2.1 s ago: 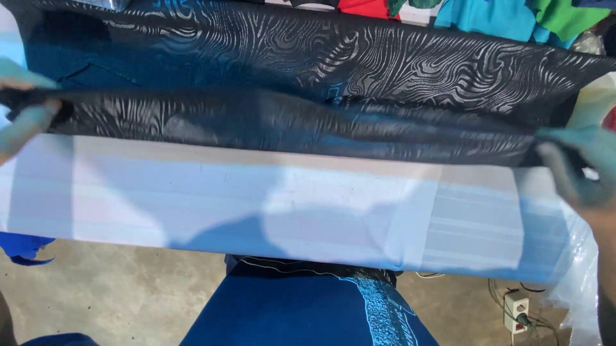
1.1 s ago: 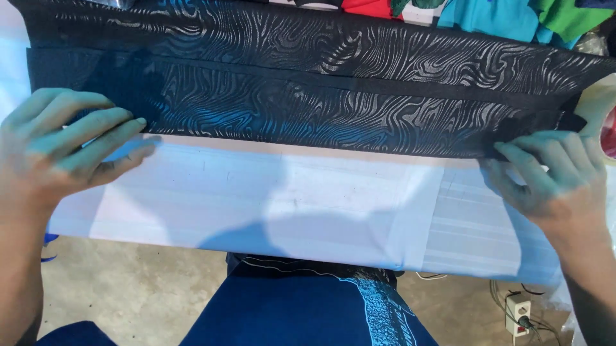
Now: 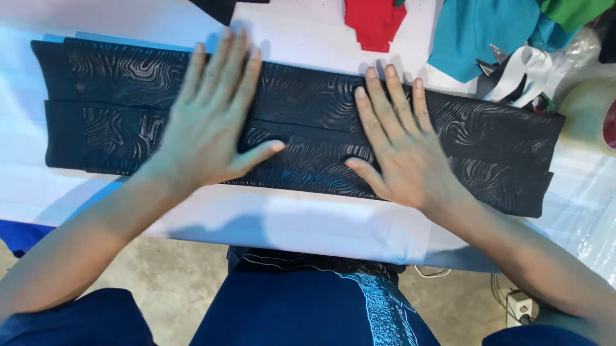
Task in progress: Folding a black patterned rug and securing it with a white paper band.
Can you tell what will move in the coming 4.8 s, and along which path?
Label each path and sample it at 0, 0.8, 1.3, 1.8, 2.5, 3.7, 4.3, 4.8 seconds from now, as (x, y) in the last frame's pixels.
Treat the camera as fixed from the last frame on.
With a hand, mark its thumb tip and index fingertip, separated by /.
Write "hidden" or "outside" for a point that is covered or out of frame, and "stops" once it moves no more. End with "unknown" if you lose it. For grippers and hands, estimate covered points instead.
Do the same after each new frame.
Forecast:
black patterned fabric rug: (303, 130) (300, 129) (312, 130) (296, 133) (268, 127) (323, 130) (329, 129) (337, 127)
left hand: (286, 144)/(261, 51) (217, 114)/(206, 45) (150, 103)/(119, 27) (94, 108)/(26, 99) (49, 118)/(28, 110) (223, 159)/(211, 152) (218, 179)/(189, 115) (152, 192)/(163, 144)
right hand: (344, 163)/(360, 89) (291, 171)/(300, 100) (452, 162)/(468, 103) (469, 165)/(478, 108) (464, 160)/(479, 109) (461, 158)/(479, 108) stops

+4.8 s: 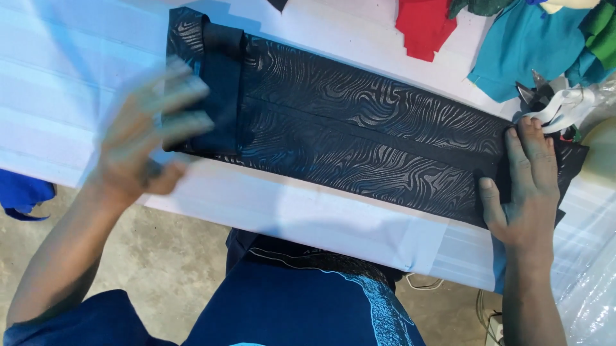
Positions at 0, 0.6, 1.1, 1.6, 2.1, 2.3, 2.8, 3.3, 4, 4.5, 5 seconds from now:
black patterned fabric rug: (366, 130) (368, 130) (362, 132) (351, 135) (370, 140) (381, 143) (397, 161) (391, 159) (385, 134) (391, 130) (357, 119)
left hand: (191, 167)/(207, 121) (188, 94)/(170, 85) (210, 101)/(163, 46) (192, 140)/(151, 85) (224, 133)/(202, 129) (266, 163)/(262, 153) (291, 201)/(301, 156) (286, 209)/(308, 170) (257, 103)/(239, 97) (250, 90)/(213, 60) (214, 81)/(168, 47)
right hand: (486, 176)/(511, 130) (488, 185)/(498, 142) (235, 19)/(250, 15) (199, 37)/(181, 22) (255, 9)/(237, 14) (283, 21)/(282, 34) (261, 116)/(243, 65) (256, 101)/(225, 45) (382, 174)/(384, 141) (305, 192)/(302, 133) (439, 182)/(472, 120)

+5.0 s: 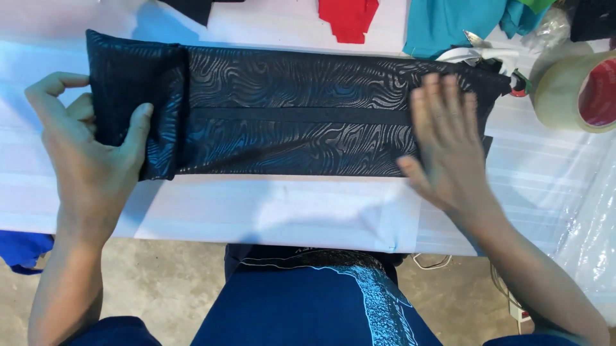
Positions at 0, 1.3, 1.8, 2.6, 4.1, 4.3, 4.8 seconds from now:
black patterned fabric rug: (298, 113) (344, 113) (347, 110) (346, 110) (380, 107) (380, 107) (386, 112)
left hand: (152, 105)/(93, 83) (293, 182)/(286, 95) (282, 191)/(296, 109) (258, 123)/(219, 76) (334, 143)/(371, 90) (348, 160)/(376, 102) (337, 146)/(387, 106)
right hand: (396, 158)/(416, 91) (430, 147)/(462, 87) (368, 176)/(372, 118) (356, 179)/(356, 120) (348, 164)/(331, 155) (342, 163)/(339, 158) (304, 223)/(265, 166)

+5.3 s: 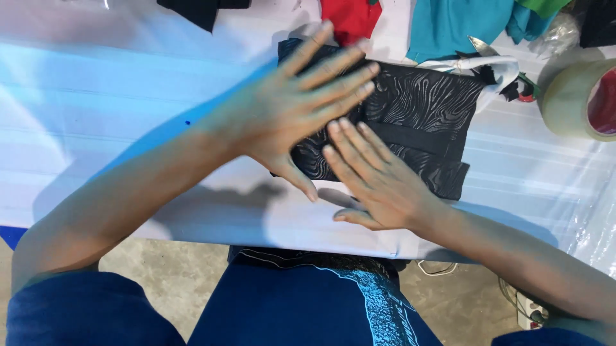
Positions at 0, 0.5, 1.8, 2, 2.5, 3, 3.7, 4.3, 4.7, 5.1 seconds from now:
black patterned fabric rug: (375, 120) (357, 126) (343, 136) (345, 137) (353, 127) (323, 119) (325, 120) (328, 124) (340, 112) (346, 88)
white band strip: (486, 65) (486, 65) (514, 36) (481, 28) stops
left hand: (323, 207)/(376, 92) (291, 150)/(321, 115) (273, 179)/(317, 138) (252, 169)/(302, 139) (263, 192)/(316, 137) (302, 224)/(304, 157) (268, 200)/(282, 150) (256, 183)/(287, 151) (279, 155)/(270, 98) (293, 149)/(294, 73)
right hand: (329, 221)/(323, 149) (378, 160)/(381, 123) (530, 59)/(528, 91) (372, 188)/(385, 158) (374, 169)/(372, 145) (377, 109)/(371, 96) (339, 217)/(338, 180) (343, 215)/(341, 197) (361, 199)/(380, 160) (376, 143)/(407, 108)

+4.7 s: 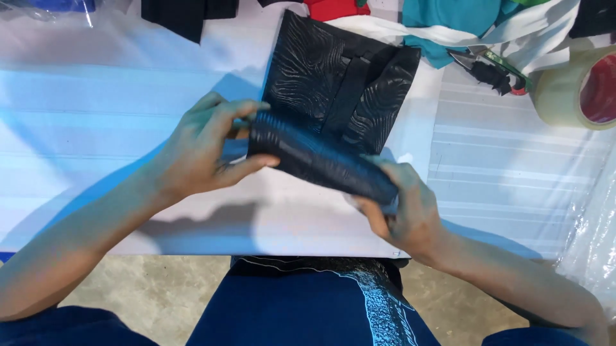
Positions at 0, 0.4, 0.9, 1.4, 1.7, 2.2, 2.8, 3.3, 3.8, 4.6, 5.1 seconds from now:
black patterned fabric rug: (332, 120) (337, 98) (338, 99) (342, 127) (336, 121) (341, 101) (330, 134) stops
white band strip: (476, 40) (476, 40) (476, 40) (476, 40) (476, 40) (476, 40) (476, 40) (362, 54) (306, 50) (323, 107) (332, 117)
left hand: (274, 165)/(261, 109) (287, 160)/(284, 85) (294, 151)/(305, 119) (293, 158)/(301, 122) (300, 83)/(303, 68) (340, 151)/(346, 74) (347, 58)/(334, 8) (368, 68)/(363, 54) (180, 10)/(176, 2) (274, 38)/(273, 15) (313, 115)/(306, 94)
right hand: (358, 204)/(374, 165) (369, 149)/(399, 113) (340, 178)/(353, 136) (373, 179)/(383, 141) (399, 120)/(400, 88) (343, 143)/(350, 83) (431, 31)/(454, 11) (374, 82)/(371, 51) (421, 110)/(422, 131) (391, 180)/(428, 142) (385, 180)/(398, 188)

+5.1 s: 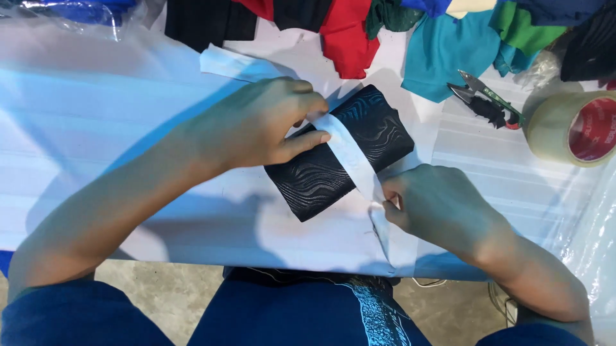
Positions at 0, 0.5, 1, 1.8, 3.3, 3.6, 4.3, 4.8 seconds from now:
black patterned fabric rug: (339, 154) (340, 155) (347, 157) (348, 163) (325, 151) (330, 166) (337, 163) (333, 162)
white band strip: (342, 142) (340, 146) (347, 151) (348, 160) (327, 162) (328, 178) (331, 175) (331, 155)
left hand: (324, 139)/(319, 118) (337, 145)/(314, 127) (345, 168)/(330, 140) (320, 174)/(334, 142) (310, 179)/(312, 182) (319, 179)/(325, 167) (320, 222)/(346, 161) (328, 164)/(336, 160)
right hand: (386, 202)/(399, 211) (367, 191)/(379, 185) (371, 177)/(379, 174) (362, 185)/(362, 179) (351, 191)/(343, 182) (340, 272)/(323, 260) (321, 260)/(307, 252) (350, 199)/(350, 118)

